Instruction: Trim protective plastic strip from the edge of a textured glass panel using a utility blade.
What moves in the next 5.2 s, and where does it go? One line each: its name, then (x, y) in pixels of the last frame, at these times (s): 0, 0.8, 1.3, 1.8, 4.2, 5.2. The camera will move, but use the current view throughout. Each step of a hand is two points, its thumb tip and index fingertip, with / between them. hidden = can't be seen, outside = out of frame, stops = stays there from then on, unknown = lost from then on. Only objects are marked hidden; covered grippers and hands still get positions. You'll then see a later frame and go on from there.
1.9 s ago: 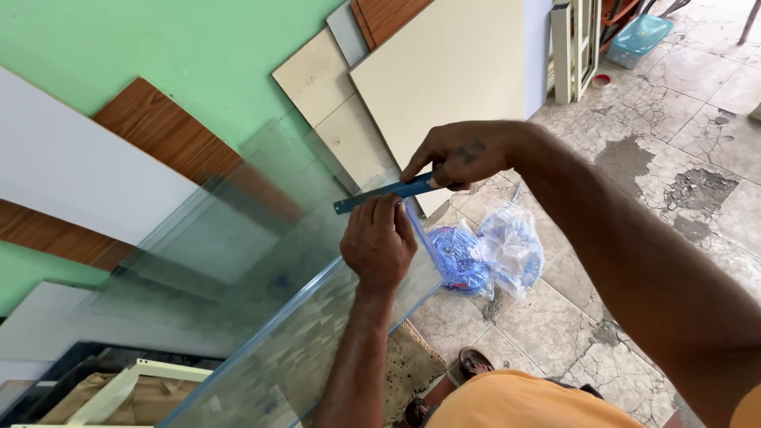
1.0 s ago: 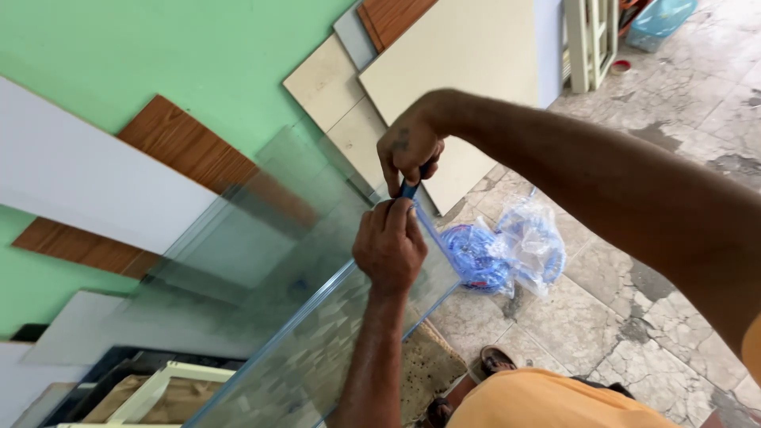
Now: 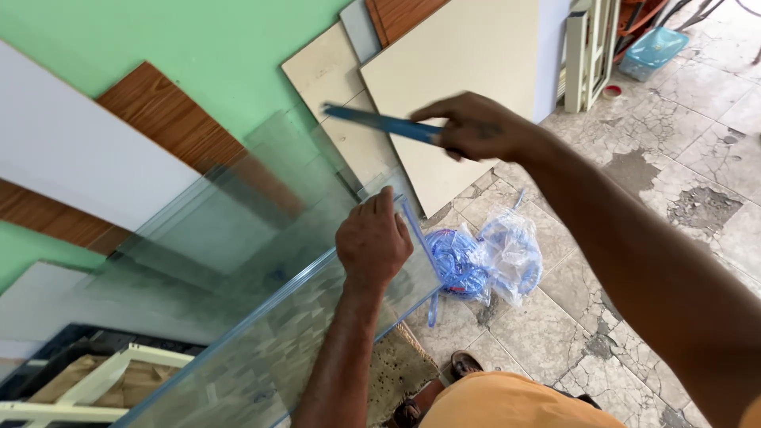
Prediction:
blue utility blade: (386, 124) (499, 286) (350, 396) stops
textured glass panel with blue edging: (279, 363) (251, 374) (211, 393) (195, 410) (225, 401) (216, 406)
left hand: (395, 213)/(383, 189) (283, 317)/(259, 303) (262, 329)/(238, 311) (270, 330)/(242, 312) outside outside
right hand: (434, 138)/(413, 120) (507, 288)/(490, 273) (395, 334)/(383, 316) (249, 275)/(247, 257) (346, 219)/(353, 202) (324, 209)/(350, 198)

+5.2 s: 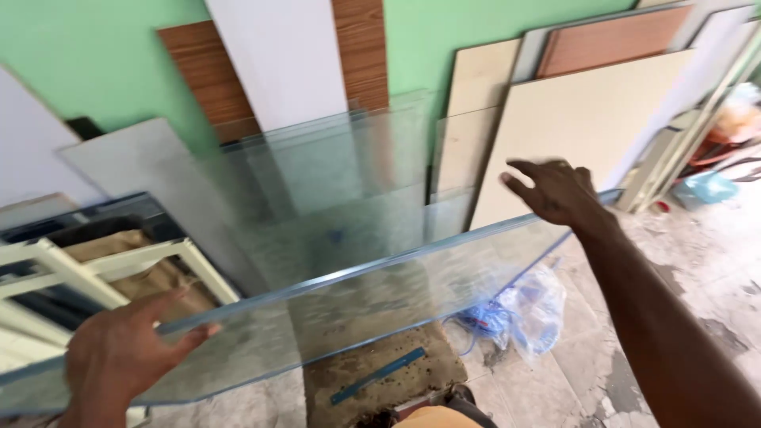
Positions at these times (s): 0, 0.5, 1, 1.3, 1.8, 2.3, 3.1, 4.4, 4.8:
textured glass panel with blue edging: (351, 315) (366, 303) (358, 302) (351, 308) (358, 305) (361, 307) (335, 313) (345, 310) (341, 316)
left hand: (221, 334)/(185, 299) (209, 332)/(172, 299) (213, 326)/(173, 295) (217, 329)/(180, 294) (215, 333)/(176, 298) (208, 338)/(164, 300) (352, 301)/(291, 214) (367, 297)/(326, 223) (402, 318)/(351, 215)
right hand: (512, 181)/(525, 183) (519, 165)/(528, 174) (515, 169)/(529, 175) (516, 172)/(532, 177) (513, 163)/(529, 159) (518, 164)/(534, 171) (520, 173)/(539, 172) (526, 183)/(542, 177) (515, 185)/(535, 179)

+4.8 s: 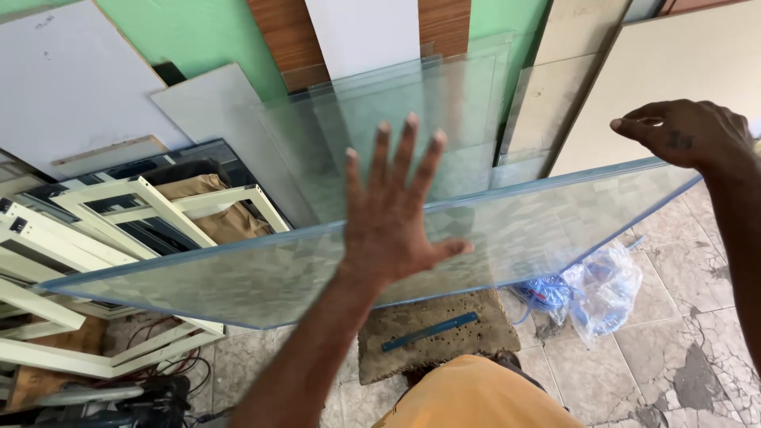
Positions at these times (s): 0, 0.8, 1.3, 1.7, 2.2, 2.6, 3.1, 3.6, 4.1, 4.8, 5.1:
textured glass panel with blue edging: (398, 252) (429, 245) (435, 247) (440, 242) (412, 243) (416, 269) (444, 293) (458, 249) (409, 261) (405, 263) (396, 266)
left hand: (473, 251)/(433, 135) (434, 244)/(405, 193) (431, 237)/(405, 191) (428, 242)/(404, 191) (417, 213)/(397, 174) (418, 258)/(394, 250) (408, 334)/(407, 293) (380, 240)/(371, 212) (337, 257)/(317, 234) (322, 259)/(299, 223) (321, 259)/(297, 224)
right hand: (614, 129)/(640, 123) (628, 117)/(645, 120) (546, 119)/(568, 88) (543, 132)/(564, 118) (540, 123)/(557, 117) (560, 168)/(576, 164) (578, 234)/(591, 219) (555, 165)/(565, 163) (543, 141)/(553, 139) stops

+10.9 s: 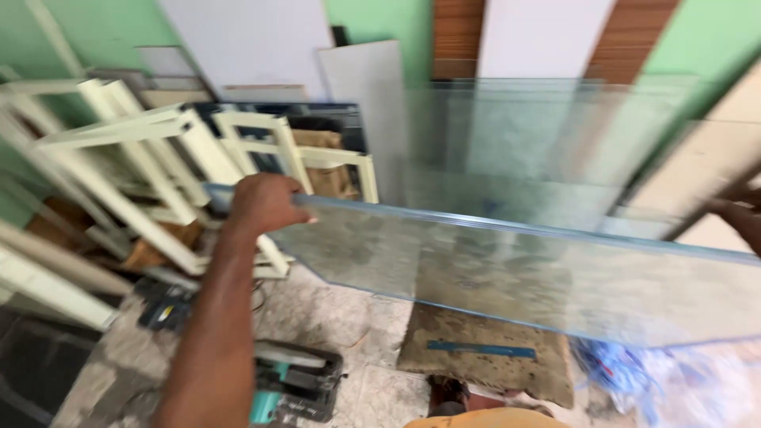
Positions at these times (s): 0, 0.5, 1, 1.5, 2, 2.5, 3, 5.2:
textured glass panel with blue edging: (476, 267) (472, 270) (482, 269) (502, 268) (521, 273) (519, 277) (540, 278) hidden
left hand: (310, 225)/(296, 198) (386, 262)/(388, 166) (473, 270)/(463, 184) (525, 288)/(523, 212) (504, 271)/(492, 224) (493, 273)/(491, 226) (495, 264)/(492, 222) (248, 170)/(209, 125)

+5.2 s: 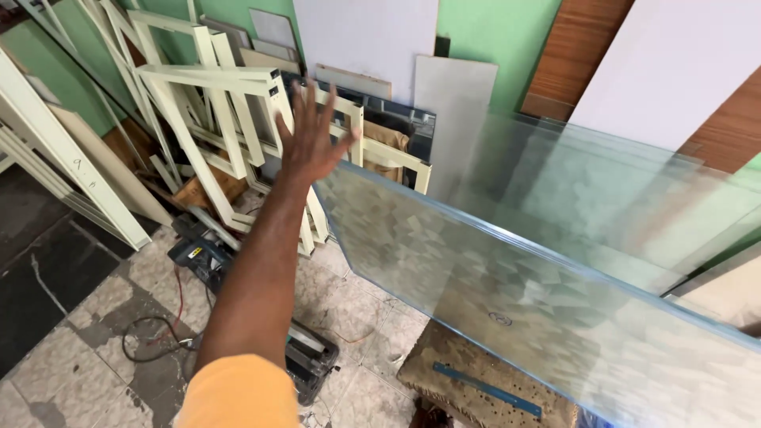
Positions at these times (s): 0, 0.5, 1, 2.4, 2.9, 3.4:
textured glass panel with blue edging: hidden (524, 294) (537, 314) (571, 322) (572, 331) (595, 355)
left hand: (367, 140)/(344, 91) (509, 232)/(494, 189) (599, 285)/(592, 275) (632, 314)/(629, 298) (628, 315)/(622, 302) (633, 320)/(626, 303)

